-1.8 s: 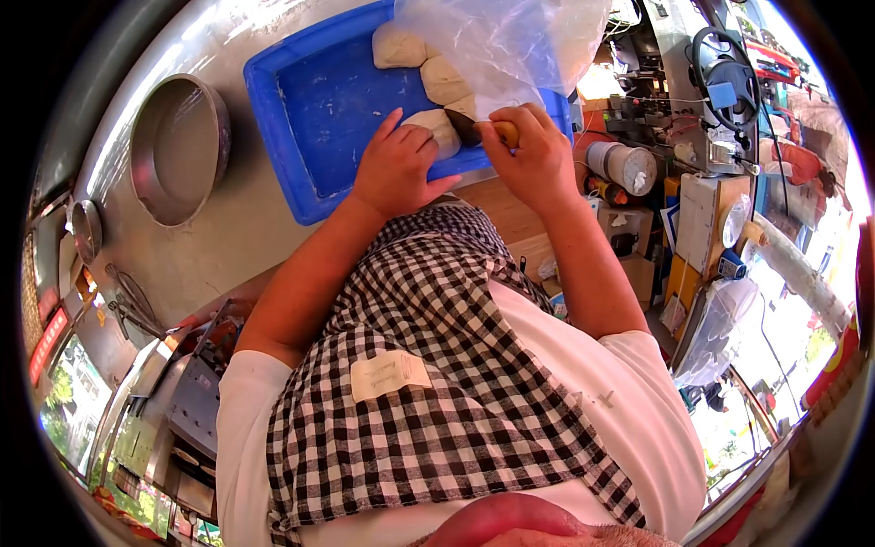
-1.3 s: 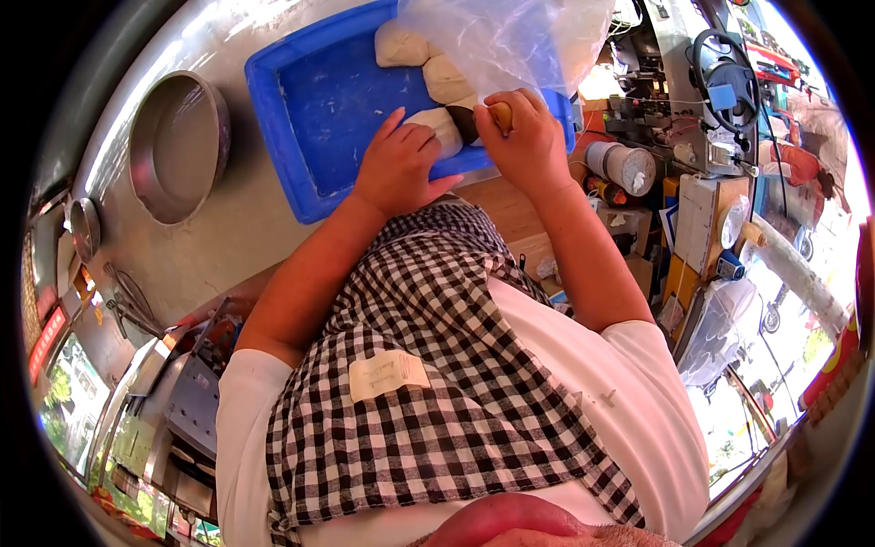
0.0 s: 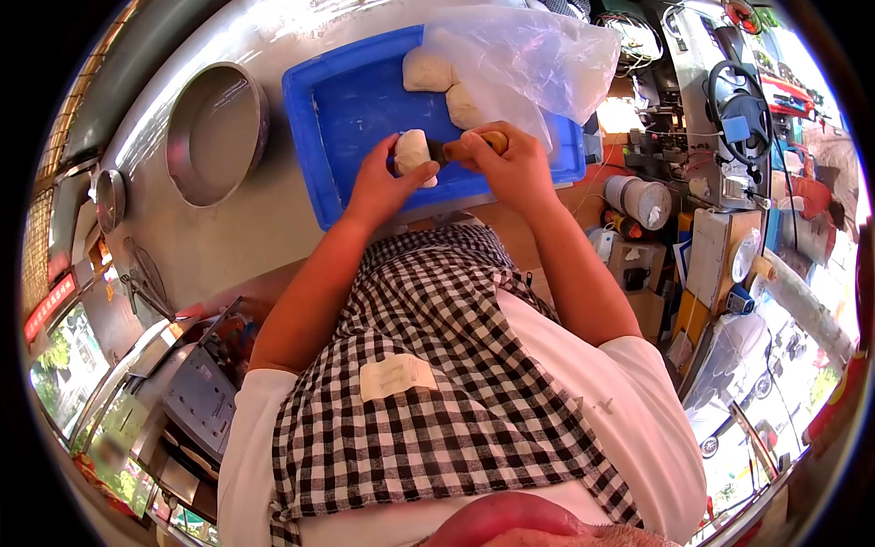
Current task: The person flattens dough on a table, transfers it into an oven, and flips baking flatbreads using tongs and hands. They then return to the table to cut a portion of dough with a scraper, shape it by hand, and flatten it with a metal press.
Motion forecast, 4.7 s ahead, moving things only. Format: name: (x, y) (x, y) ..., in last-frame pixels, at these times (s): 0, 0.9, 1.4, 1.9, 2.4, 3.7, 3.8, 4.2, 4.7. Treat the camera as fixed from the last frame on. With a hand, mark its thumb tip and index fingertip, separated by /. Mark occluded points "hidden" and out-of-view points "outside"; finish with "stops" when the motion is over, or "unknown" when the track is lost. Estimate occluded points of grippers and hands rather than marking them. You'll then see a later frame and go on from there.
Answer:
white dough piece: (414, 156) (215, 133) (223, 134) (227, 136) (240, 129) (170, 242) (168, 243) (164, 237) (169, 232)
wooden-handled metal scraper: (462, 148) (214, 150) (206, 119) (201, 111) (197, 120) (148, 180) (142, 187) (125, 232) (147, 229)
left hand: (436, 168)/(402, 139) (214, 139)/(208, 122) (225, 148)/(207, 124) (225, 146)/(213, 141) (224, 142)/(218, 131) (165, 226)/(151, 224) (163, 226)/(150, 223) (168, 235)/(156, 217) (161, 244)/(146, 229)
right hand: (467, 139)/(470, 141) (245, 119)/(261, 117) (234, 88)/(249, 90) (215, 94)/(236, 91) (214, 91)/(229, 92) (151, 160)/(162, 154) (143, 166)/(155, 160) (130, 216)/(139, 207) (174, 239)/(164, 222)

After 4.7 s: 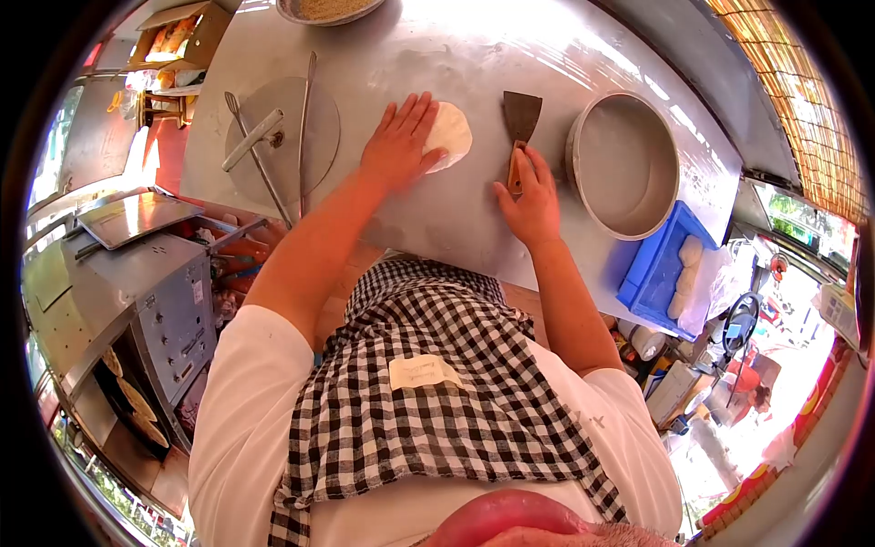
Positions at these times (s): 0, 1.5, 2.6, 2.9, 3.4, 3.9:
left hand: (440, 146)/(433, 102) (378, 118)/(378, 95) (376, 114)/(375, 93) (378, 114)/(378, 93) (380, 115)/(380, 93) (414, 112)/(419, 85)
right hand: (507, 183)/(518, 153) (418, 110)/(408, 123) outside (413, 108)/(403, 128) (442, 85)/(420, 94) (481, 116)/(458, 122)

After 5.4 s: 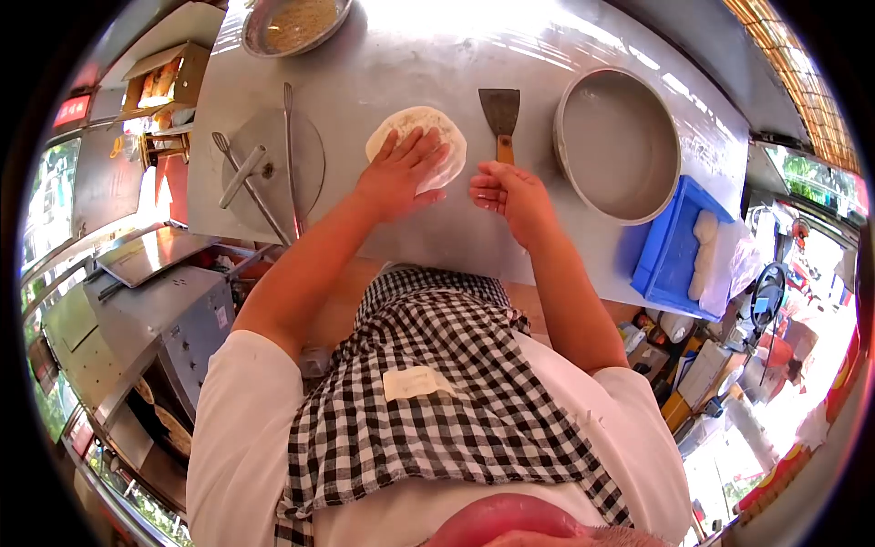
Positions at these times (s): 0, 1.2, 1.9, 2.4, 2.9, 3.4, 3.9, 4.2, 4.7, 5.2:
left hand: (437, 180)/(439, 131) (397, 208)/(386, 165) (349, 193)/(346, 167) (418, 183)/(425, 154) (455, 156)/(448, 112) (414, 191)/(407, 146) (429, 207)/(418, 153) (405, 193)/(384, 142) (410, 176)/(394, 126) (427, 229)/(424, 176)
right hand: (499, 159)/(483, 162) (379, 142)/(380, 113) (366, 193)/(357, 150) (442, 193)/(437, 162) (501, 175)/(501, 162) (500, 177)/(498, 168) (469, 166)/(467, 158) (464, 169)/(462, 164) (461, 174)/(459, 168) (456, 167)/(454, 161)

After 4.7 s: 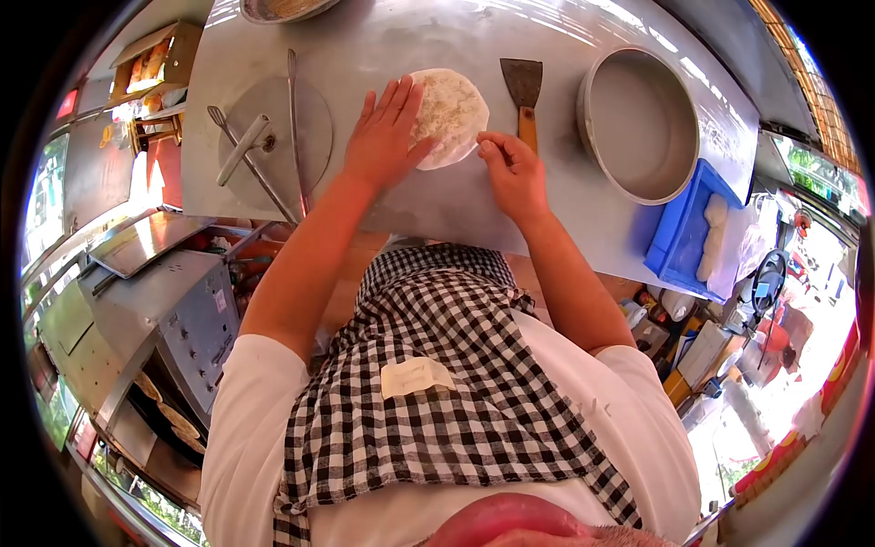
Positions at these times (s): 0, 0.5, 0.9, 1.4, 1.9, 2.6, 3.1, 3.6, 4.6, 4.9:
long metal tongs: (275, 156) (275, 156) (275, 156) (275, 156) (275, 156) (275, 156) (275, 156) (275, 156) (173, 250) (185, 157)
left hand: (429, 146)/(413, 92) (448, 202)/(447, 145) (433, 189)/(421, 137) (381, 168)/(361, 130) (382, 165)/(368, 134) (374, 165)/(359, 136) (306, 172)/(281, 156) (236, 170)/(203, 174) (179, 285)/(180, 285) (172, 185)/(172, 186)
right hand: (486, 144)/(482, 138) (482, 137)/(478, 131) (457, 100)/(435, 103) (607, 67)/(594, 61) (640, 101)/(627, 101) (500, 82)/(507, 75) (513, 148)/(524, 112) (502, 142)/(518, 110) (481, 144)/(492, 119) (469, 150)/(482, 123)

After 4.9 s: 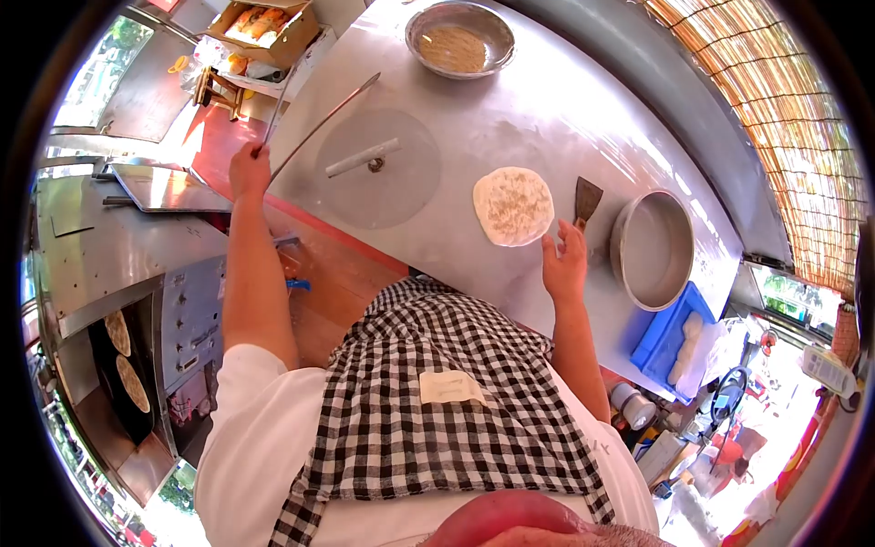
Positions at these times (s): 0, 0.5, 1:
long metal tongs: (294, 129) (339, 109) (365, 107)
left hand: (264, 147)/(261, 147) (341, 132)/(334, 119) (433, 174)/(428, 163)
right hand: (547, 238)/(560, 222) (560, 261)/(574, 248) (562, 254)/(574, 240)

